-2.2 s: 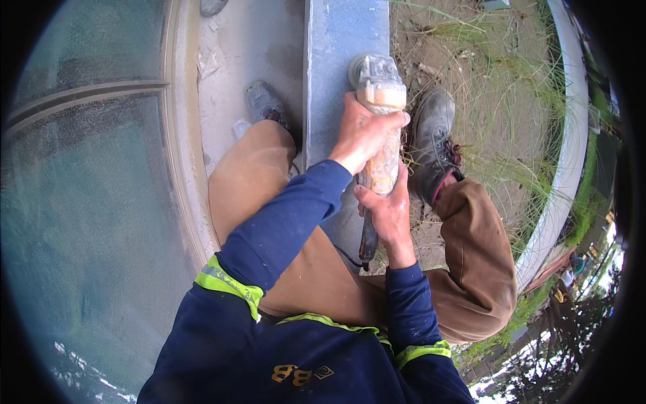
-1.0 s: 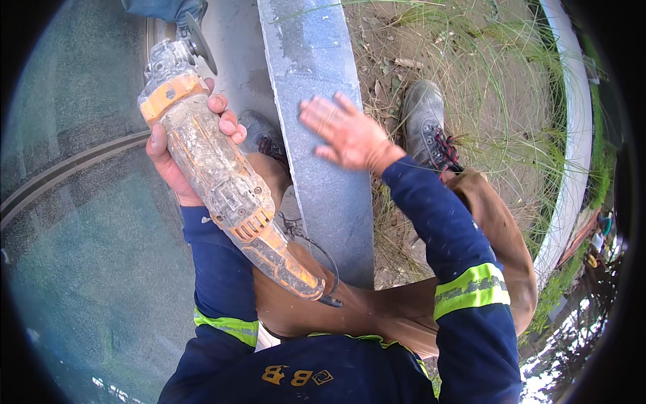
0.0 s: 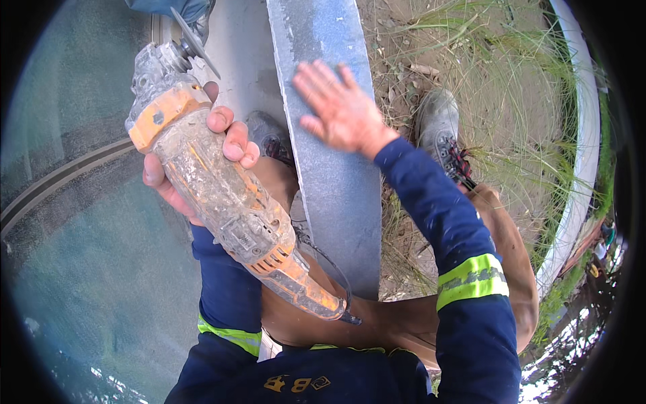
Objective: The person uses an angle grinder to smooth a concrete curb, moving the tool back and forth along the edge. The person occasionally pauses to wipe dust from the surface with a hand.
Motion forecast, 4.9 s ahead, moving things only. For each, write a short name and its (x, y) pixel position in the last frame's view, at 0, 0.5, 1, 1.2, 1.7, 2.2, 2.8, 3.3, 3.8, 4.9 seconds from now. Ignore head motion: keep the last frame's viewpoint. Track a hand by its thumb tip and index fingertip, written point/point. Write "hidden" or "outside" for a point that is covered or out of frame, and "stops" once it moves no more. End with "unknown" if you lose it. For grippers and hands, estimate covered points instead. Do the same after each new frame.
dusty orange angle grinder: (216, 184) (213, 189) (201, 185) (208, 185) (254, 160) (219, 170) (213, 172) (216, 176) (317, 157) (380, 169)
left hand: (135, 170)/(206, 82) (133, 181)/(205, 86) (114, 170)/(187, 58) (138, 189)/(213, 69) (186, 86)/(248, 36) (159, 81)/(217, 37) (158, 85)/(215, 39) (130, 145)/(209, 46) (289, 123)/(305, 93) (402, 150)/(379, 142)
right hand: (304, 113)/(303, 70) (408, 17)/(413, 13) (465, 172)/(465, 150) (464, 207)/(463, 193) (454, 208)/(454, 188) (453, 208)/(454, 189) (453, 207)/(453, 187) (452, 205)/(455, 189) (333, 248)/(374, 164) (361, 228)/(394, 192)

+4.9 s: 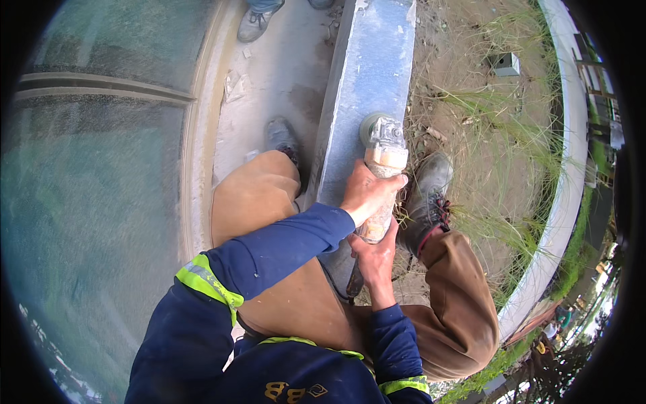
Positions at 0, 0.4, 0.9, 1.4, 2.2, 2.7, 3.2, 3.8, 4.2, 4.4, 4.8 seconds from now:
dusty orange angle grinder: (381, 192) (385, 198) (393, 202) (400, 204) (397, 207) (391, 205) (397, 208) (398, 199) (401, 199) (380, 188) (402, 200)
left hand: (404, 179)/(385, 170) (406, 186)/(400, 181) (414, 189)/(404, 180) (420, 194)/(407, 183) (417, 193)/(401, 181) (415, 193)/(398, 181) (417, 197)/(399, 184) (419, 186)/(397, 175) (419, 185)/(400, 172) (403, 173)/(385, 162) (420, 187)/(407, 174)
right hand: (351, 237)/(384, 216) (355, 242)/(385, 220) (361, 239)/(393, 221) (368, 242)/(400, 224) (365, 244)/(400, 224) (364, 245)/(399, 225) (364, 244)/(399, 228) (367, 236)/(400, 220) (366, 236)/(400, 219) (353, 232)/(390, 210) (367, 236)/(403, 219)

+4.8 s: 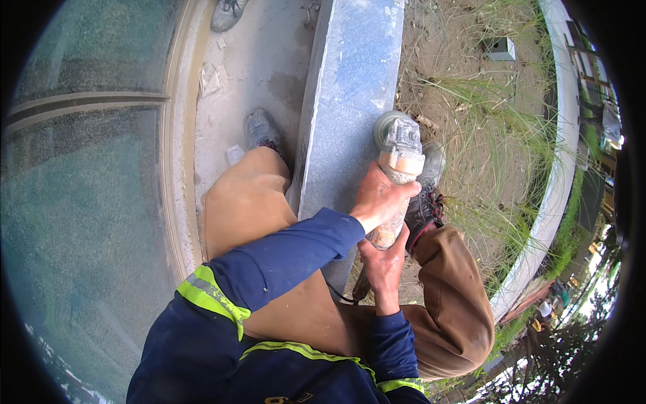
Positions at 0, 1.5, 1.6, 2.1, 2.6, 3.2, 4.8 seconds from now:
dusty orange angle grinder: (394, 198) (394, 190) (391, 188) (394, 187) (394, 188) (372, 183) (380, 182)
left hand: (414, 184)/(399, 169) (413, 177)/(391, 161) (411, 175)/(390, 160) (416, 174)/(399, 160) (415, 175)/(397, 160) (394, 167)/(384, 155) (403, 166)/(388, 155)
right hand: (358, 237)/(395, 216) (361, 231)/(398, 209) (359, 231)/(396, 208) (362, 228)/(399, 207) (362, 229)/(399, 208) (345, 228)/(384, 203) (351, 227)/(391, 204)

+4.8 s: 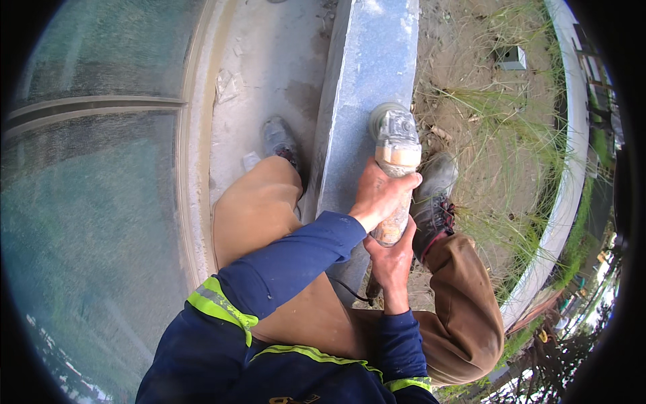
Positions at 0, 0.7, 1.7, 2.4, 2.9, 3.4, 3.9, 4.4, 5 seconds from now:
dusty orange angle grinder: (394, 191) (396, 191) (393, 187) (400, 192) (392, 188) (374, 176) (374, 176) (407, 191) (382, 180)
left hand: (416, 176)/(402, 165) (419, 177)/(403, 164) (417, 174)/(403, 161) (424, 179)/(411, 168) (419, 175)/(408, 164) (397, 162)/(392, 152) (396, 160)/(388, 149) (430, 180)/(420, 172) (404, 164)/(390, 152)
right hand: (365, 235)/(403, 213) (368, 234)/(404, 213) (365, 232)/(402, 210) (371, 235)/(408, 215) (366, 233)/(404, 211) (353, 227)/(391, 200) (354, 227)/(392, 201) (378, 232)/(415, 214) (357, 227)/(396, 204)

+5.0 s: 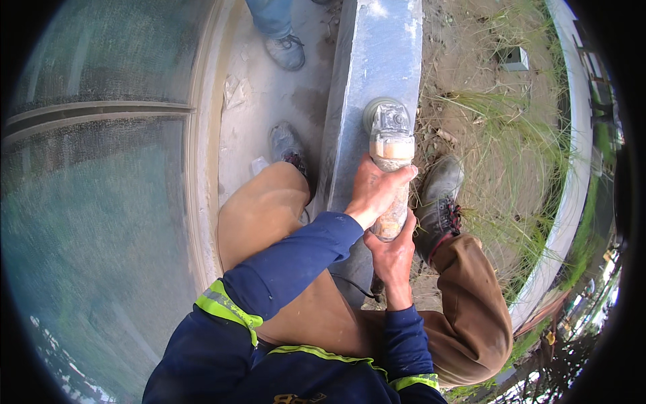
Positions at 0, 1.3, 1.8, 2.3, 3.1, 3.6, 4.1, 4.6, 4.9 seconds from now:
dusty orange angle grinder: (390, 184) (375, 199) (375, 188) (381, 172) (382, 171) (380, 174) (382, 174) (357, 158) (260, 149)
left hand: (410, 168)/(397, 157) (396, 181)/(385, 172) (397, 173)/(388, 164) (400, 156)/(394, 149) (403, 154)/(395, 146) (399, 157)/(392, 147) (402, 157)/(385, 146) (376, 137)/(373, 129) (240, 100)/(248, 96)
right hand: (365, 230)/(403, 207) (357, 247)/(392, 219) (358, 238)/(395, 209) (363, 224)/(401, 196) (361, 220)/(403, 192) (360, 224)/(400, 196) (361, 225)/(399, 196) (433, 168)/(439, 162) (336, 138)/(339, 109)

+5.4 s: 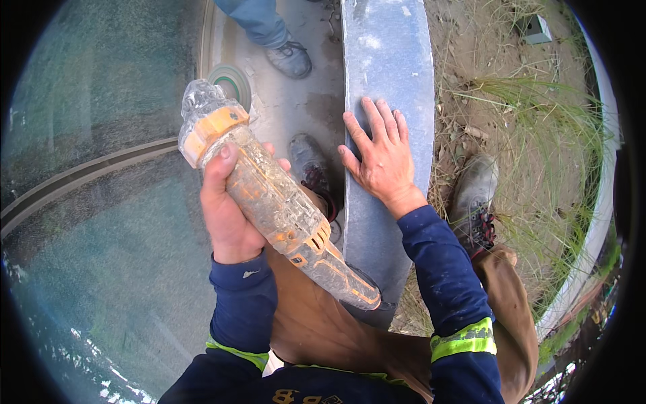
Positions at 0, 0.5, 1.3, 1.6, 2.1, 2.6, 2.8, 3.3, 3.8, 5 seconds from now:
dusty orange angle grinder: (260, 190) (297, 184) (407, 196) (405, 195) (402, 193) (399, 194) (399, 193) (397, 196) (396, 201) (404, 199)
left hand: (222, 149)/(246, 134) (269, 137)/(286, 127) (427, 174)/(407, 159) (424, 174)/(409, 159) (420, 175)/(408, 158) (417, 176)/(409, 161) (417, 176)/(410, 161) (415, 179)/(409, 162) (415, 180)/(409, 166) (425, 182)/(411, 167)
right hand: (343, 149)/(349, 115) (370, 158)/(377, 132) (384, 255)/(423, 210) (382, 249)/(420, 208) (383, 249)/(419, 208) (377, 248)/(417, 206) (377, 247)/(417, 207) (374, 249)/(415, 208) (373, 254)/(412, 215) (380, 249)/(417, 213)

